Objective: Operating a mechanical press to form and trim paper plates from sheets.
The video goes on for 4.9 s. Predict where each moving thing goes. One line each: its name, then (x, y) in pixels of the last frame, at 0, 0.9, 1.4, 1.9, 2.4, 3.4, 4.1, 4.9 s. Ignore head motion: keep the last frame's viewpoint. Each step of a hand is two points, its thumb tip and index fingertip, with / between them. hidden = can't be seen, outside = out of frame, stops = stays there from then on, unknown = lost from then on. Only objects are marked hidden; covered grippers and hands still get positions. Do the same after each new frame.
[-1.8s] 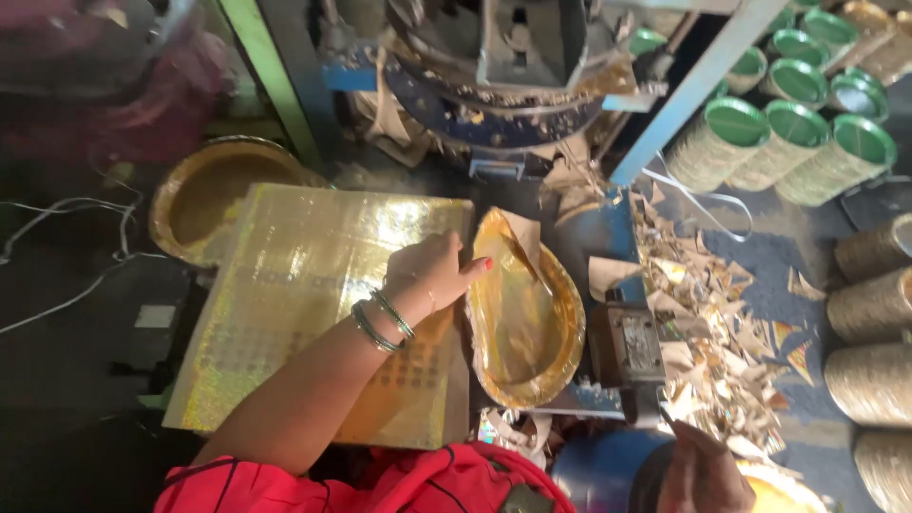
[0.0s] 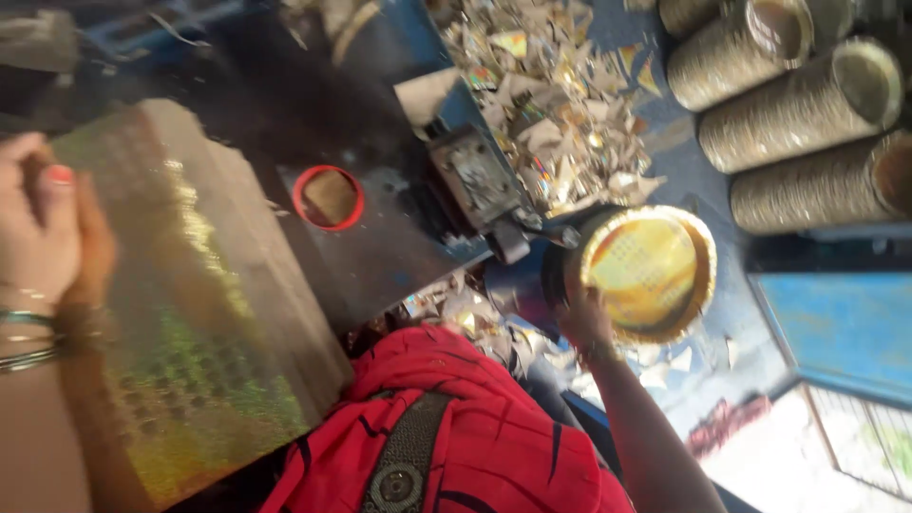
gold paper plate: (648, 274) (397, 412) stops
gold foil paper sheets: (157, 313) (228, 288) (259, 272) (250, 278) (240, 278) (245, 278) (203, 264) (159, 206)
metal press control lever: (549, 237) (549, 237) (549, 237) (549, 237) (549, 237) (549, 237) (542, 196) (539, 198)
left hand: (50, 169)/(31, 142) (38, 197)/(5, 161) (32, 185)/(19, 170) (22, 190)/(20, 193) (23, 184)/(6, 202) (21, 182)/(9, 196) (69, 173)/(53, 145) (81, 191)/(84, 157)
right hand: (558, 305)/(573, 274) (301, 177)/(320, 160) (165, 152)/(134, 106) (169, 170)/(142, 137) (146, 201)/(133, 183) (161, 181)/(147, 159) (541, 181)/(528, 164) (521, 143)/(519, 127)

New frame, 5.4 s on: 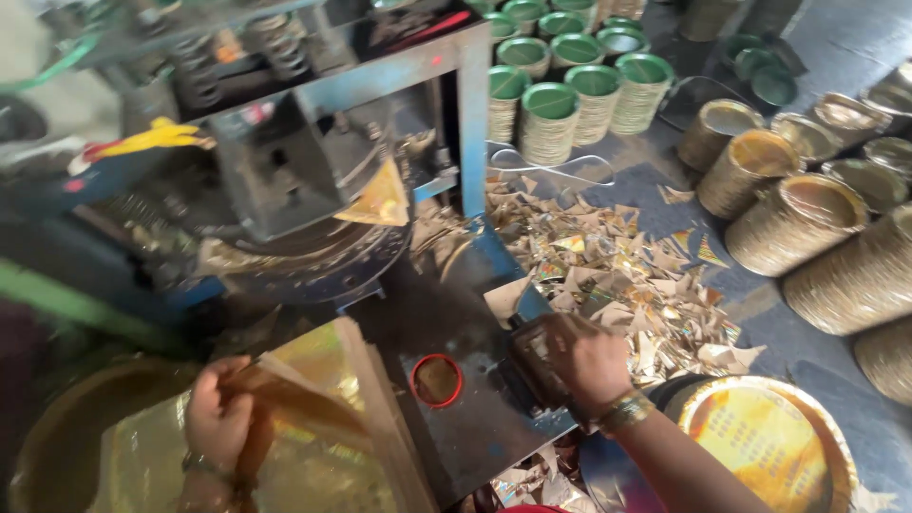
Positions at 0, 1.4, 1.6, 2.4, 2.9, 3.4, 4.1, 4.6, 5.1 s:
gold paper plate: hidden (308, 259) (325, 260) (486, 337) stops
gold foil paper sheets: (256, 449) (301, 470) (312, 480) (353, 483) (359, 470) (353, 456) (295, 486) (276, 484) (188, 439)
left hand: (245, 397)/(244, 361) (241, 374)/(225, 375) (244, 384)/(232, 380) (258, 394)/(246, 387) (254, 392)/(245, 386) (250, 387)/(243, 387) (213, 390)/(196, 362) outside outside
right hand: (549, 330)/(546, 322) (317, 321)/(295, 285) (372, 363)/(335, 337) (283, 312)/(262, 273) (207, 307)/(198, 260) (154, 329)/(140, 296) (321, 429)/(315, 407) (347, 447)/(330, 445) (375, 423)/(369, 426)

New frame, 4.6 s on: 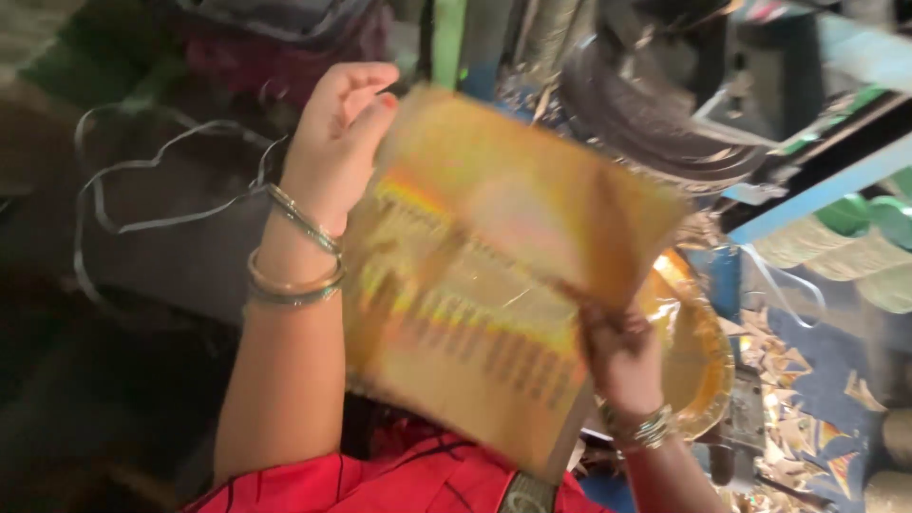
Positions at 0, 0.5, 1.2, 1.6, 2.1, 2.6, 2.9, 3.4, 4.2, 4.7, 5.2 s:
gold paper plate: (681, 349) (681, 349) (681, 349) (681, 349) (681, 349) (681, 349) (599, 312) (635, 322) (827, 459) outside hidden
gold foil paper sheets: (499, 278) (547, 201) (484, 315) (647, 179) (682, 146) (682, 134) hidden hidden hidden hidden hidden
metal press control lever: hidden hidden outside hidden hidden hidden (765, 505) hidden hidden hidden hidden
curved paper trim scrap: hidden hidden hidden hidden hidden hidden hidden hidden hidden (801, 409) outside
left hand: (382, 100)/(379, 73) (356, 257)/(358, 243) (336, 305)/(344, 299) (521, 139)/(515, 139) (580, 86)/(575, 79) (575, 57)/(552, 40) (557, 212)/(560, 195) (605, 258)/(602, 237) (776, 415)/outside (757, 394)/(780, 382) (755, 512)/(830, 447)
right hand: (587, 309)/(572, 295) (667, 322)/(669, 320) (592, 371)/(595, 329) (816, 345)/(797, 300) (777, 470)/(774, 452) unknown

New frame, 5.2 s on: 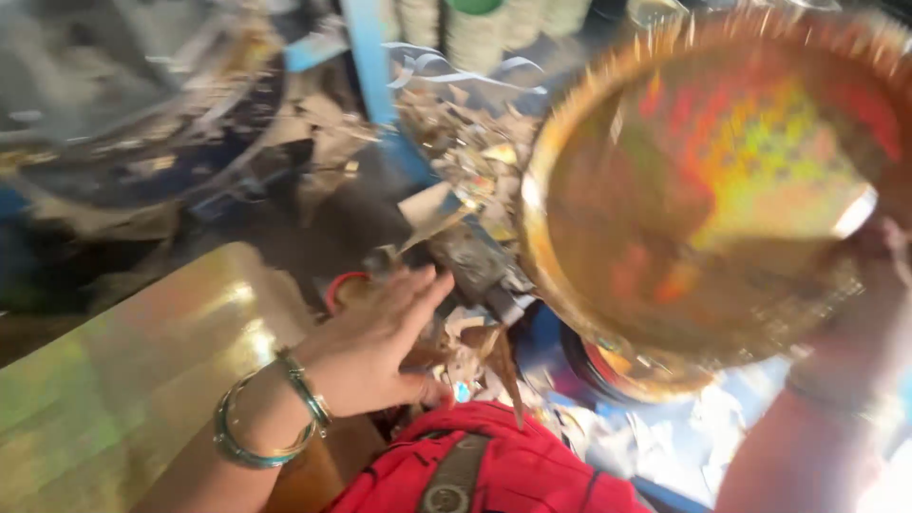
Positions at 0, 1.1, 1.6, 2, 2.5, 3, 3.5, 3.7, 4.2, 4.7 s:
gold paper plate: hidden (674, 325) (672, 345) (658, 333) (605, 354) (605, 354) hidden hidden hidden hidden
gold foil paper sheets: (142, 392) (142, 392) (142, 392) (142, 392) (142, 392) (224, 441) (224, 439) (210, 448) stops
curved paper trim scrap: (492, 356) (492, 356) (492, 356) (492, 356) (301, 392) hidden hidden hidden hidden hidden
left hand: (451, 380)/(445, 273) (418, 383)/(430, 332) unknown

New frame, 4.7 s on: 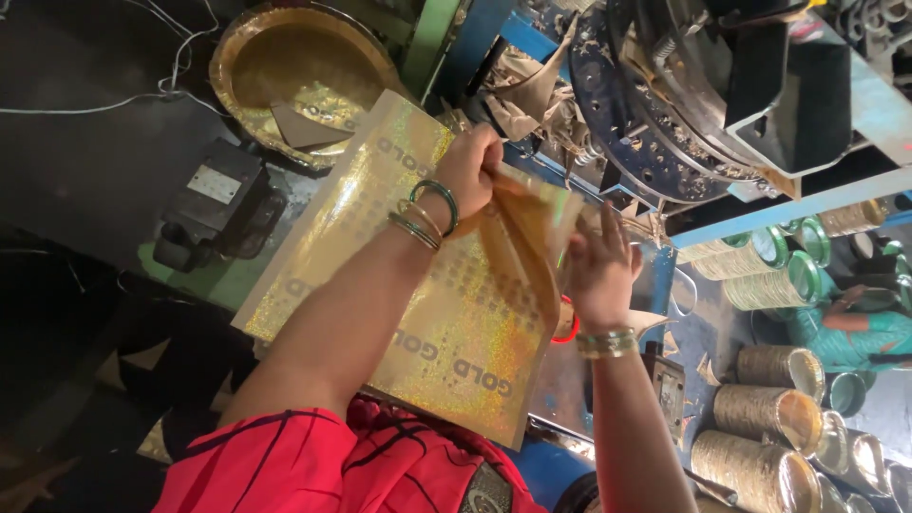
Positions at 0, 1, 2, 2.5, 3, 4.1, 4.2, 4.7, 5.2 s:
gold paper plate: hidden hidden hidden hidden hidden (671, 129) (671, 129) (692, 213) (618, 366)
gold foil paper sheets: (413, 278) (409, 282) (408, 281) (415, 264) (416, 276) (431, 294) (429, 292) (427, 289) (428, 278)
metal press control lever: (708, 487) hidden hidden (657, 471) (683, 476) hidden hidden hidden hidden
left hand: (483, 168)/(491, 165) (489, 175)/(490, 180) (481, 170)/(490, 157) (490, 178)/(504, 164) (493, 188)/(510, 174) (495, 190)/(500, 182) (493, 189)/(497, 183) (481, 182)/(484, 174) (484, 176)/(483, 165)
right hand: (570, 243)/(575, 226) (561, 249)/(565, 243) (674, 383)/(683, 375) (675, 491)/(666, 486) (703, 448)/(706, 438) unknown

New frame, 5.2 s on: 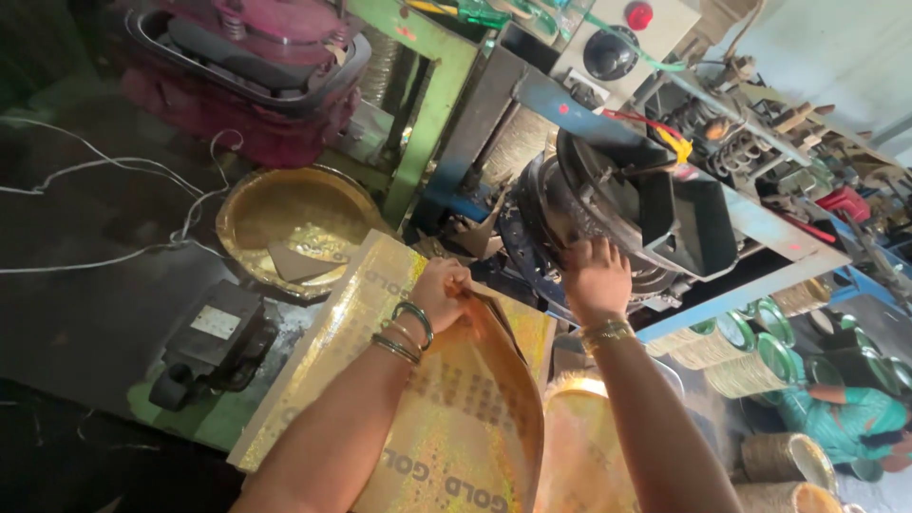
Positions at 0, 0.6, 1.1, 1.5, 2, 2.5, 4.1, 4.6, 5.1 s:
gold paper plate: (584, 449) (584, 449) (584, 449) (584, 449) (584, 449) (584, 449) outside outside outside
gold foil paper sheets: (420, 399) (447, 415) (519, 405) (598, 353) (600, 262) (609, 268) hidden hidden hidden
left hand: (464, 300)/(463, 291) (513, 310)/(522, 304) (422, 365)/(393, 302) (476, 301)/(466, 304) (535, 205)/(528, 203) (538, 187)/(519, 179) (484, 327)/(489, 311) unknown
right hand: (566, 260)/(581, 245) (534, 446)/(534, 419) (596, 465)/(585, 472) (700, 410)/(670, 392) outside outside outside outside outside

